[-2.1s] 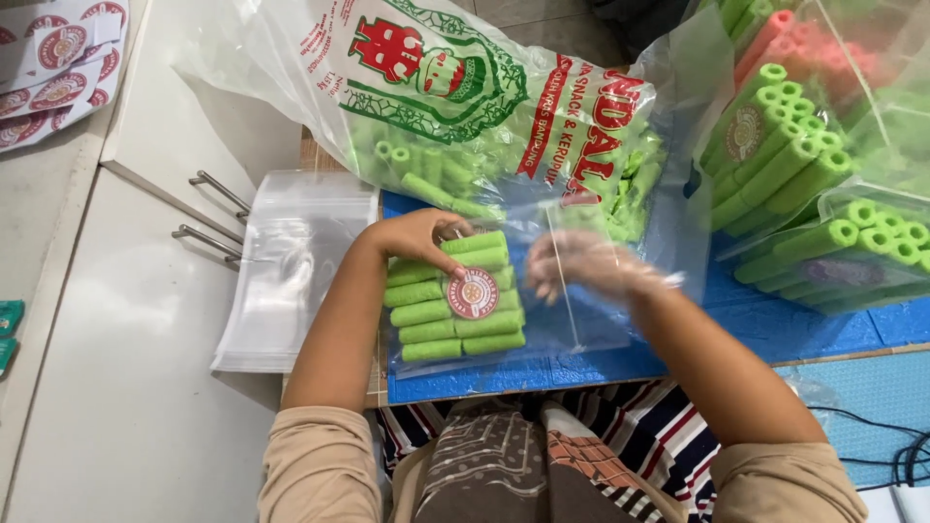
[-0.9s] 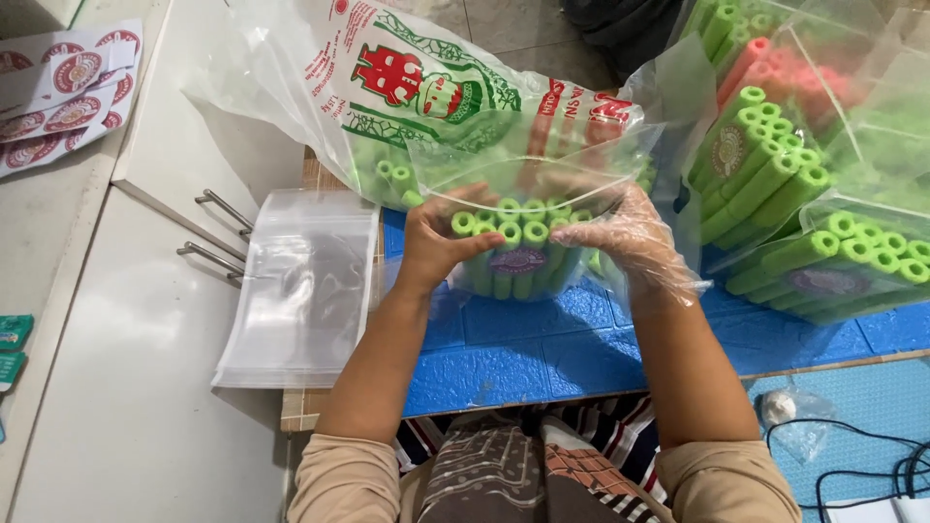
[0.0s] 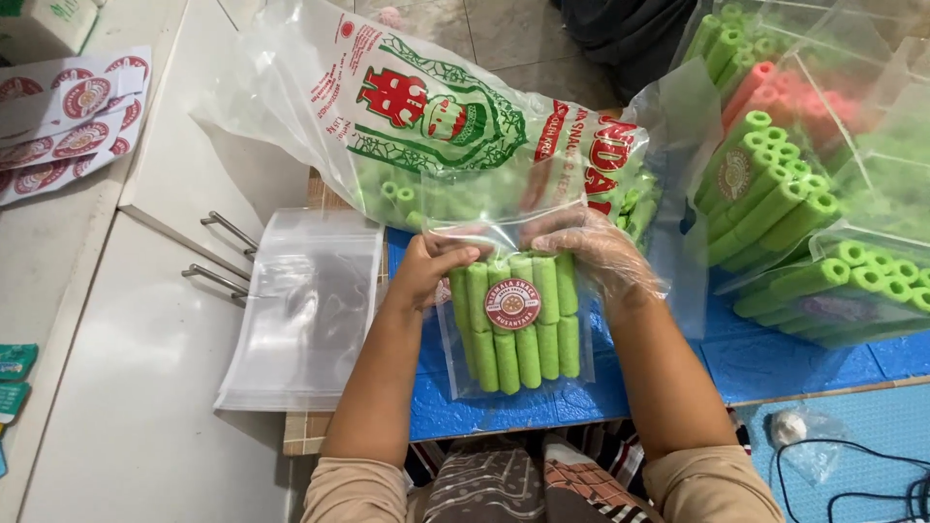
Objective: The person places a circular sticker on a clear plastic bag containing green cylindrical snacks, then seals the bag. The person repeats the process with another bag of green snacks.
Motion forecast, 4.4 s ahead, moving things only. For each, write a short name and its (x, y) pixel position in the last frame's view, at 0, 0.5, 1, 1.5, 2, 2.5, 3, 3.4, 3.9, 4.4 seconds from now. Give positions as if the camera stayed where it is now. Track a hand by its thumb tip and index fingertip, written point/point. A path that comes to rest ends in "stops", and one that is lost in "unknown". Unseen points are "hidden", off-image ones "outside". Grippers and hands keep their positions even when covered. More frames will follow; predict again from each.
clear zip pouch of green snack tubes with round sticker: (511, 293) (509, 294) (506, 293) (505, 291) (499, 290) (499, 292) (494, 302) (520, 341) stops
left hand: (481, 256)/(478, 233) (478, 244)/(480, 228) (468, 230)/(475, 223) (471, 231)/(477, 222) (464, 227)/(470, 220) (464, 230)/(470, 221) (468, 233)/(476, 229) (515, 262)/(524, 258) (522, 271)/(526, 264) (518, 251)/(518, 255)
right hand: (528, 247)/(518, 229) (541, 230)/(528, 220) (543, 217)/(530, 208) (550, 215)/(552, 210) (547, 211)/(556, 214) (545, 218)/(553, 217) (549, 234)/(547, 223) (593, 290)/(590, 268) (578, 300)/(571, 283) (583, 295)/(577, 280)

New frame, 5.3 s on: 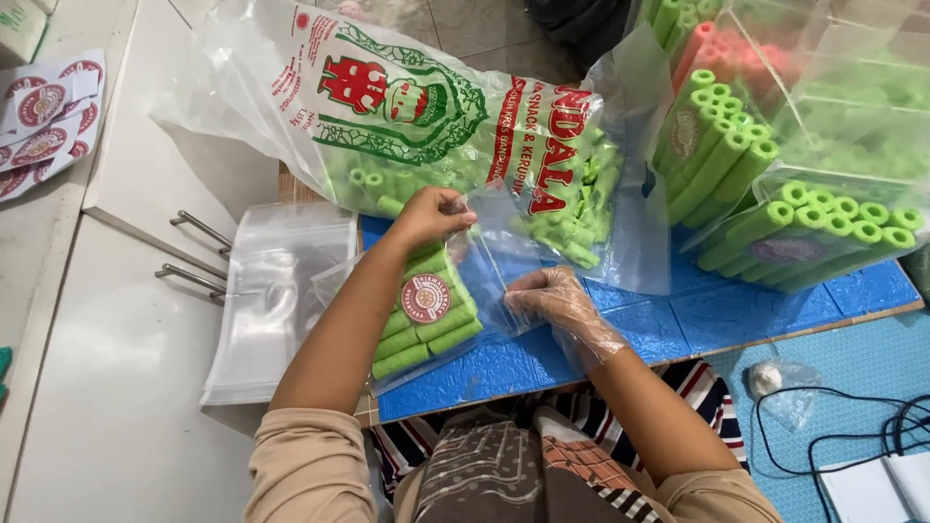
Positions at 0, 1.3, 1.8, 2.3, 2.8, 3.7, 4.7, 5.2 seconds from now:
clear zip pouch of green snack tubes with round sticker: (433, 296) (439, 309) (440, 311) (442, 313) (443, 307) (443, 303) (439, 298) (435, 296)
left hand: (475, 224)/(469, 223) (486, 234)/(485, 230) (489, 235)/(486, 231) (496, 243)/(492, 237) (491, 230)/(486, 227) (490, 233)/(482, 232) (481, 225)/(474, 225) (473, 221)/(466, 221)
right hand: (503, 304)/(503, 293) (488, 256)/(489, 252) (489, 254)/(486, 249) (497, 248)/(496, 250) (492, 256)/(494, 255) (496, 254)/(499, 257) (495, 266)/(494, 265) (489, 273)/(488, 272)

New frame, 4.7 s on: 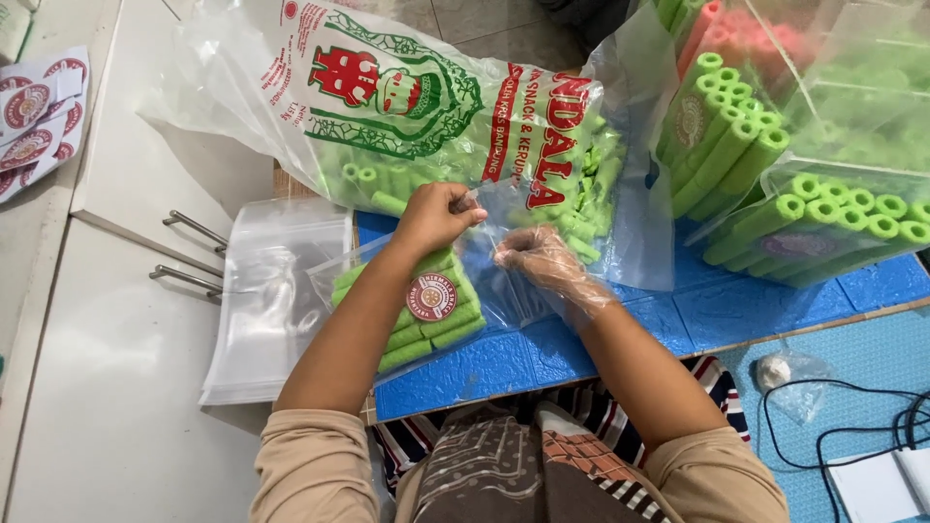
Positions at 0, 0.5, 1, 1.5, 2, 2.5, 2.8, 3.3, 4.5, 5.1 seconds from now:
clear zip pouch of green snack tubes with round sticker: (436, 295) (431, 293) (426, 291) (423, 288) (419, 284) (417, 282) (417, 281) (417, 281) (486, 248) (490, 259)
left hand: (478, 219)/(471, 220) (470, 215)/(463, 216) (462, 210)/(457, 210) (459, 205)/(453, 205) (455, 196)/(448, 198) (447, 192)/(443, 194) (446, 189)/(442, 191) (439, 185)/(435, 188) (400, 211)/(395, 214) (446, 232)/(423, 206)
right hand: (493, 262)/(492, 261) (486, 270)/(485, 269) (490, 268)/(492, 270) (495, 267)/(495, 269) (491, 267)/(490, 268) (494, 269)/(493, 270) (495, 267)/(494, 268) (503, 268)/(499, 267) (577, 176)/(567, 190) (518, 211)/(554, 178)

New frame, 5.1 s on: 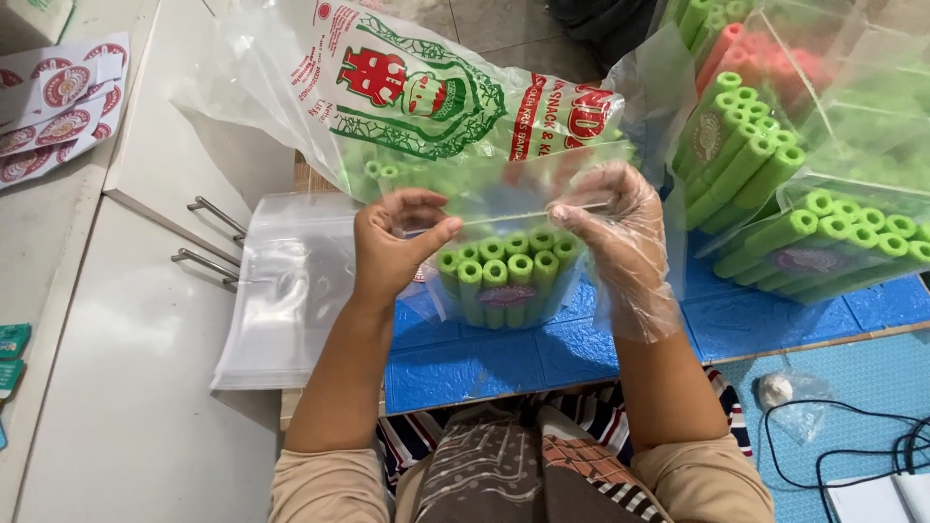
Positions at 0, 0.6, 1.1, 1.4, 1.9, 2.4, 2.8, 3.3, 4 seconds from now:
clear zip pouch of green snack tubes with round sticker: (507, 254) (506, 261) (506, 269) (507, 274) (501, 257) (517, 231) (513, 225) (517, 221) (511, 212)
left hand: (466, 227)/(444, 201) (428, 227)/(411, 173) (503, 272)/(493, 222) (504, 289)/(482, 246) (475, 286)/(382, 210) (492, 294)/(473, 242) (493, 296)/(476, 252) (487, 305)/(475, 259) (493, 295)/(472, 250)
right hand: (538, 208)/(573, 180) (587, 191)/(610, 160) (518, 255)/(533, 222) (500, 282)/(530, 236) (534, 269)/(566, 185) (536, 288)/(548, 212) (525, 283)/(532, 241) (534, 286)/(538, 254) (532, 285)/(539, 235)

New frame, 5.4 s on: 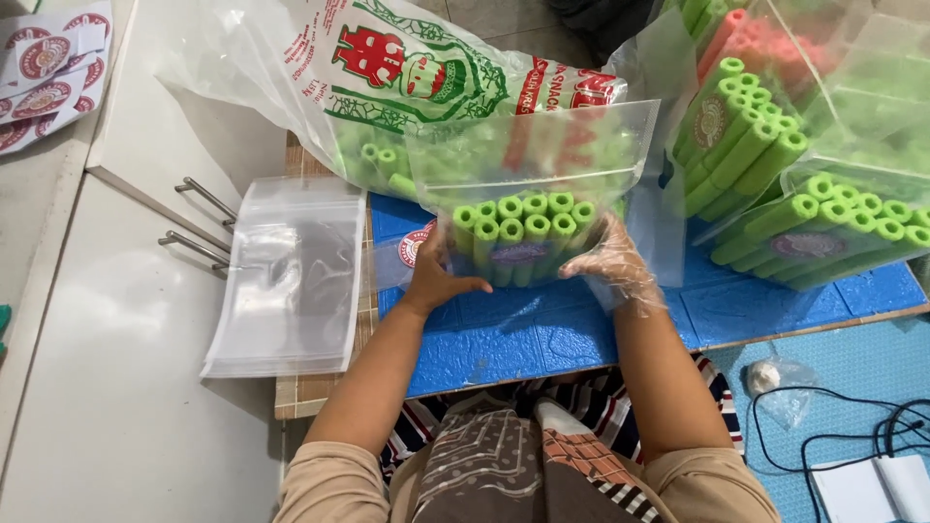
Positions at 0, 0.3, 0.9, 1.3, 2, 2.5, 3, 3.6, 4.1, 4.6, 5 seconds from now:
clear zip pouch of green snack tubes with round sticker: (523, 211) (525, 209) (515, 187) (506, 206) (513, 218) (507, 207) (505, 218) (503, 221) (493, 224) (493, 216) (497, 212)
left hand: (495, 289)/(471, 226) (449, 236)/(447, 207) (382, 212)/(369, 194) (485, 285)/(467, 229) (500, 288)/(469, 243) (495, 283)/(475, 238) (495, 283)/(472, 237) (491, 282)/(470, 237) (487, 280)/(468, 237) (483, 277)/(465, 236) (492, 285)/(474, 241)
right hand: (554, 280)/(559, 207) (570, 276)/(575, 213) (534, 246)/(561, 178) (528, 271)/(536, 209) (534, 301)/(543, 273) (484, 266)/(494, 221) (478, 270)/(481, 227) (464, 267)/(463, 198) (456, 301)/(452, 202) (446, 264)/(451, 174) (555, 161)/(547, 140)

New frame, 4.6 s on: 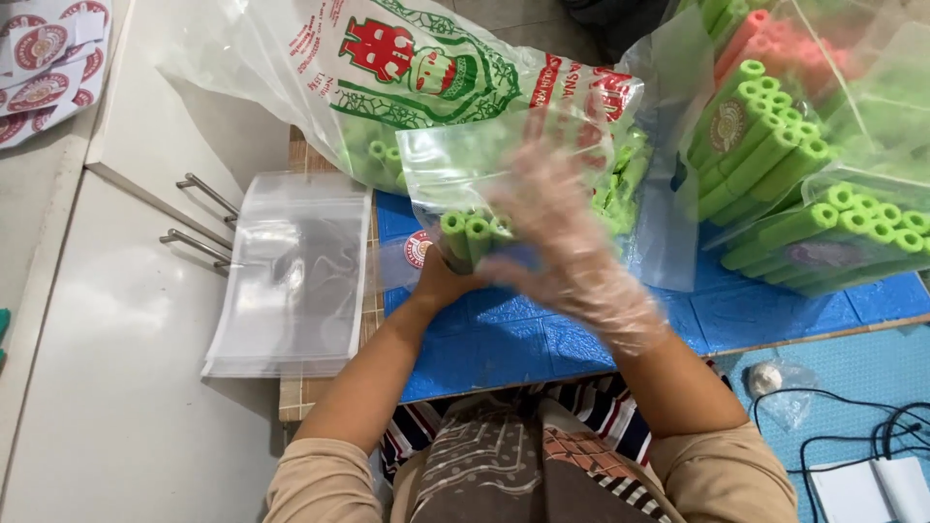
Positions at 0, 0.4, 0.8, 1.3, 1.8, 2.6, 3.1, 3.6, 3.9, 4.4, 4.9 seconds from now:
clear zip pouch of green snack tubes with round sticker: (503, 215) (510, 213) (526, 210) (524, 216) (781, 150) (874, 215) outside (830, 231) (764, 168) (742, 169) (731, 150)
left hand: (491, 277)/(473, 235) (502, 286)/(483, 240) (484, 297)/(451, 219) (492, 279)/(446, 198) (393, 233)/(400, 213) (606, 250)/(617, 247) (636, 249)/(637, 250) (589, 226)/(585, 237) (592, 245)/(587, 252) (614, 276)/(615, 268) (612, 281)/(612, 272)
right hand: (462, 269)/(471, 178) (577, 164)/(568, 142) (565, 246)/(570, 160) (522, 269)/(529, 228) (677, 235)/(751, 173) (788, 263)/(867, 248) (849, 316)/outside (750, 273)/(791, 265) (700, 200)/(742, 206) (687, 237)/(724, 245) (688, 223)/(699, 232)

